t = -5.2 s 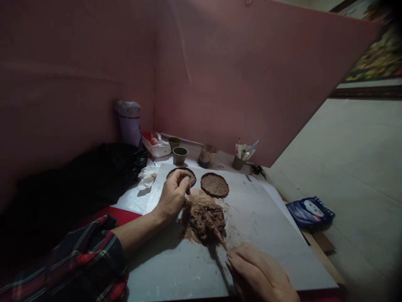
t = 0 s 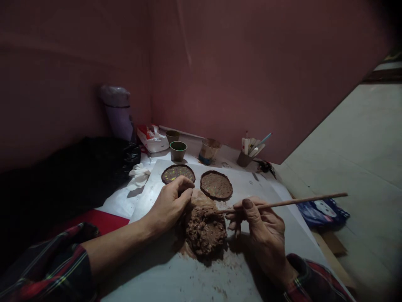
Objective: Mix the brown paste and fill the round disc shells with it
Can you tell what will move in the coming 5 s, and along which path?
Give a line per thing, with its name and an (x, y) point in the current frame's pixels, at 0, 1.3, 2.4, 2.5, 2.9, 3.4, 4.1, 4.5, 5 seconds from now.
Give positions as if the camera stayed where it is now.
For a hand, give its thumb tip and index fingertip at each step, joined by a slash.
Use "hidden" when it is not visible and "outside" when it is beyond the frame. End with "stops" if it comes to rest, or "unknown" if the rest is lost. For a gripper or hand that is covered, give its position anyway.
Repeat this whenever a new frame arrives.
long wooden stick: (276, 205) (257, 204) (267, 200) (263, 202) (275, 204) (282, 203) (268, 202) (282, 202) (271, 200)
left hand: (192, 189)/(195, 192) (191, 190)/(194, 191) (191, 190)/(195, 191) (191, 190)/(194, 192) (191, 189)/(193, 191) (190, 188)/(192, 190) (190, 186)/(192, 190) (192, 182)/(188, 192) (187, 176)/(186, 190)
right hand: (243, 202)/(236, 208) (251, 197)/(241, 206) (253, 195)/(243, 201) (249, 197)/(239, 202) (251, 196)/(242, 200) (258, 195)/(248, 200) (243, 196)/(236, 202) (257, 193)/(247, 200) (246, 195)/(244, 199)

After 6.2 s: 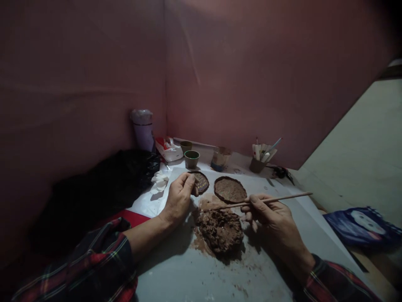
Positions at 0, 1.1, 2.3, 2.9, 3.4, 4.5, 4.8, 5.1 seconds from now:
long wooden stick: (258, 202) (297, 220) hidden (248, 249) (255, 247) (240, 247) (241, 250) (249, 247)
right hand: (251, 196)/(248, 200) (267, 213)/(257, 217) unknown

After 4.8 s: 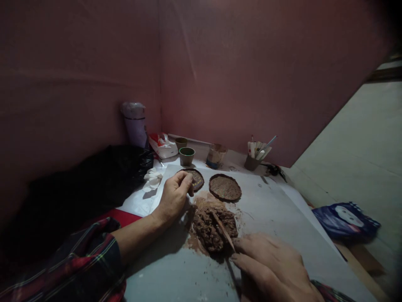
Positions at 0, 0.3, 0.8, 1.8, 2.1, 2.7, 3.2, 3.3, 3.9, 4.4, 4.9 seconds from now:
long wooden stick: (236, 252) (244, 248) (247, 248) (303, 242) (285, 213) (253, 197) (260, 199) (258, 199) (254, 201) (255, 201) (259, 200)
right hand: (244, 284)/(234, 266) (258, 279)/(242, 255) (263, 266)/(246, 258) (277, 221)/(261, 226) (262, 200)/(252, 209) (247, 187)/(245, 195) (260, 189)/(257, 196) (259, 192)/(258, 197) (253, 196)/(254, 199) (255, 196)/(258, 200) (259, 197)/(261, 197)

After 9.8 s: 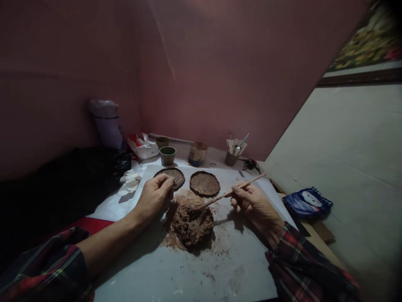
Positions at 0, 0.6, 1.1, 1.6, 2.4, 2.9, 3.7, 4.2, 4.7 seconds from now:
long wooden stick: (230, 192) (230, 192) (219, 193) (247, 212) (236, 238) (249, 238) (249, 232) (244, 233) (243, 232)
left hand: (177, 178)/(173, 190) (183, 181)/(177, 195) (196, 202)/(199, 199) (181, 186)/(179, 188) (198, 211)/(198, 219) (193, 202)/(191, 207) (193, 203)/(198, 205) (202, 214)/(200, 219) (190, 202)/(186, 213)
right hand: (234, 187)/(236, 190) (235, 187)/(236, 189) (227, 187)/(222, 187) (236, 201)/(224, 200) (220, 224)/(204, 222) (232, 220)/(214, 217) (234, 212)/(214, 210) (229, 214)/(211, 210) (227, 214)/(210, 211)

